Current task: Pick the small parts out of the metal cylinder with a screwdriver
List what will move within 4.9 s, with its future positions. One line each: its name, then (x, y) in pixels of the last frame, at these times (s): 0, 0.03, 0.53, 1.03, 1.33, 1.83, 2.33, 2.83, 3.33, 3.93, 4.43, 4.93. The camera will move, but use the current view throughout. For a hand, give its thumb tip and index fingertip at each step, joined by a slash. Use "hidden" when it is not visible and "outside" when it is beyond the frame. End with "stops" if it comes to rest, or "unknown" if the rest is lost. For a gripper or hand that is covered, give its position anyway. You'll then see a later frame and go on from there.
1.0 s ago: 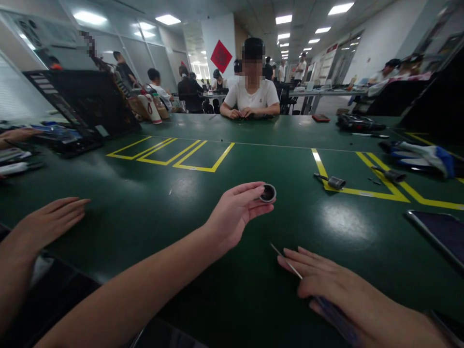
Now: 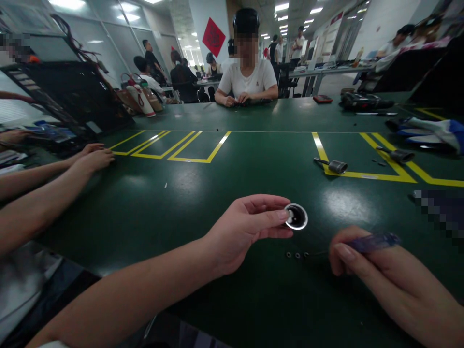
purple-handled screwdriver: (353, 246) (356, 251) (350, 228) (370, 276) (343, 291) (332, 299) (330, 296) (347, 232) (348, 245) (366, 251) (343, 286) (340, 290)
metal cylinder with shaft: (294, 217) (295, 217) (292, 215) (292, 221) (290, 227) (287, 230) (287, 231) (276, 210) (280, 211) (287, 220) (288, 225) (285, 227)
small metal ring: (306, 255) (306, 255) (308, 251) (293, 223) hidden hidden hidden hidden hidden hidden hidden hidden
small metal ring: (297, 255) (297, 255) (297, 255) (297, 255) (297, 255) (297, 255) (297, 255) (297, 255) (304, 261) (288, 220) hidden hidden
left hand: (294, 215)/(294, 205) (295, 215)/(294, 205) (291, 216)/(291, 202) (300, 232)/(293, 210) (303, 236)/(294, 217) (296, 232)/(292, 220) (297, 233)/(292, 221) (281, 213)/(279, 200) (287, 219)/(282, 201) (295, 231)/(287, 209) (293, 233)/(285, 215) (287, 231)/(280, 220)
right hand: (335, 250)/(335, 269) (334, 254)/(335, 271) (330, 222)/(332, 243) (352, 279)/(333, 267) (333, 288)/(313, 278) (331, 294)/(309, 297) (326, 287)/(305, 290) (339, 226)/(330, 247) (328, 240)/(326, 263) (351, 255)/(335, 242) (322, 282)/(309, 279) (323, 289)/(309, 283)

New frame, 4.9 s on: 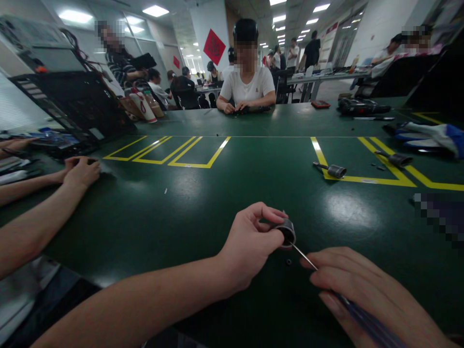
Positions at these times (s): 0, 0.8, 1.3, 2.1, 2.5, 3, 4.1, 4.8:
purple-handled screwdriver: (342, 299) (341, 252) (359, 292) (339, 295) (343, 277) (367, 219) (311, 209) (330, 226)
metal cylinder with shaft: (285, 233) (277, 218) (284, 224) (286, 236) (268, 201) (249, 165) stops
metal cylinder with shaft: (335, 171) (335, 171) (335, 171) (335, 171) (335, 171) (335, 171) (297, 208) (285, 253)
small metal ring: (289, 262) (289, 262) (290, 230) hidden hidden hidden hidden hidden
left hand: (287, 237)/(280, 226) (282, 221)/(276, 208) (289, 227)/(288, 211) (288, 233)/(289, 228) (276, 213)/(275, 192) (251, 170)/(253, 161) (256, 168)/(255, 155) (304, 293)/(309, 241)
right hand: (325, 298)/(310, 292) (323, 248)/(315, 263) (344, 293)/(327, 293) (331, 295)/(312, 287) (328, 272)/(310, 265) (347, 222)/(329, 208) (301, 218)/(300, 211) (316, 224)/(304, 216)

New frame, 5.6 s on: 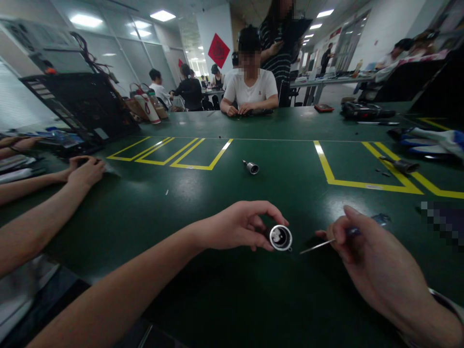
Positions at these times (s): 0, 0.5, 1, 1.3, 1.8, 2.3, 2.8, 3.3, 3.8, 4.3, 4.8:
purple-handled screwdriver: (347, 235) (340, 240) (350, 276) (336, 274) (328, 281) (328, 278) (331, 279) (340, 242) (339, 265) (332, 274) (327, 284)
metal cylinder with shaft: (279, 237) (273, 213) (277, 220) (279, 224) (274, 229) (274, 229) (275, 231) (272, 221) (275, 220) (277, 226) (275, 229)
small metal ring: (290, 249) (290, 249) (284, 225) hidden hidden hidden hidden hidden hidden hidden hidden
small metal ring: hidden (287, 245) (287, 245) (287, 245) (287, 245) (287, 245) (287, 245) (287, 245) (289, 243) (280, 225) hidden
left hand: (274, 251)/(284, 228) (274, 232)/(281, 204) (279, 231)/(283, 210) (283, 233)/(285, 212) (282, 229)/(280, 219) (282, 229)/(280, 220) (281, 230)/(282, 220) (276, 223)/(279, 210) (277, 224)/(279, 208) (282, 230)/(285, 213) (279, 227)/(283, 217)
right hand: (342, 207)/(342, 240) (325, 220)/(321, 251) (348, 281)/(329, 281) (320, 278)/(304, 268) (315, 283)/(297, 283) (312, 273)/(301, 280) (319, 276)/(304, 281) (325, 228)/(318, 249) (324, 252)/(331, 282) (317, 270)/(303, 269) (314, 275)/(302, 282)

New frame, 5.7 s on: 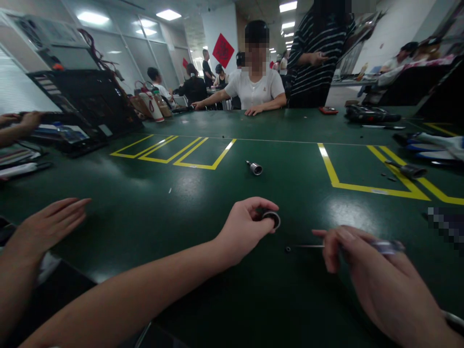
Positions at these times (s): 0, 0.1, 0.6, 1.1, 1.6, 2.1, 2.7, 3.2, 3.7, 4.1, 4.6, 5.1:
purple-handled screwdriver: (348, 246) (339, 241) (337, 253) (338, 283) (340, 251) (338, 252) (319, 289) (331, 290) (327, 290) (330, 291) (307, 240) (314, 239)
metal cylinder with shaft: (270, 219) (270, 214) (274, 216) (277, 221) (276, 222) (282, 234) (276, 223) (279, 223) (278, 231) (271, 221) (228, 174) (244, 178)
small metal ring: (288, 249) (288, 249) (288, 251) (286, 252) (284, 254) (284, 254) (280, 244) (280, 225) hidden hidden hidden hidden
left hand: (278, 225)/(280, 211) (275, 223)/(277, 205) (278, 224)/(278, 205) (280, 228)/(284, 210) (278, 226)/(282, 210) (284, 240)/(288, 221) (278, 226)/(282, 210) (280, 226)/(285, 209) (281, 228)/(288, 218) (275, 218)/(281, 210) (228, 178)/(230, 166) (245, 184)/(245, 176)
right hand: (337, 232)/(327, 260) (331, 222)/(328, 251) (317, 239)/(320, 270) (331, 281)/(317, 286) (328, 235)/(324, 260) (322, 238)/(316, 262) (307, 281)/(304, 295) (321, 281)/(305, 283) (312, 278)/(298, 280) (316, 283)/(299, 277) (299, 243)/(288, 235) (302, 238)/(293, 243)

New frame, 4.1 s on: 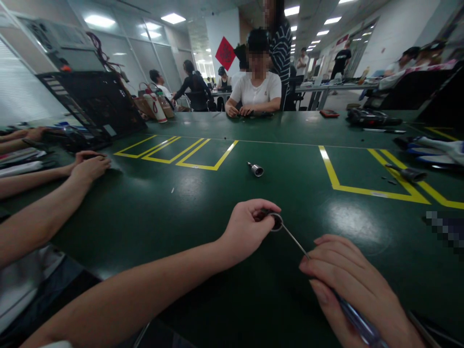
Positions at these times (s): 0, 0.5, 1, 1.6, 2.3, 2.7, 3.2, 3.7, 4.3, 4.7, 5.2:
purple-handled screwdriver: (331, 289) (308, 241) (315, 239) (332, 222) (338, 249) (332, 232) (331, 233) (328, 237) (331, 231) (330, 232) (329, 235)
metal cylinder with shaft: (273, 221) (230, 175) (246, 179) (288, 211) (291, 217) (288, 215) (287, 211) stops
left hand: (277, 219)/(283, 211) (230, 178)/(232, 167) (247, 184)/(247, 177) (302, 220)/(291, 217) (301, 219)/(294, 220) (304, 222)/(295, 220) (298, 215)/(292, 216) (291, 214)/(290, 216) stops
right hand: (317, 282)/(300, 275) (300, 243)/(289, 236) (303, 238)/(294, 243) (346, 214)/(336, 220) (323, 240)/(319, 252) (334, 223)/(327, 233) (329, 225)/(322, 236) (324, 229)/(318, 235) (332, 221)/(325, 233) (328, 221)/(322, 231) (327, 225)/(323, 235)

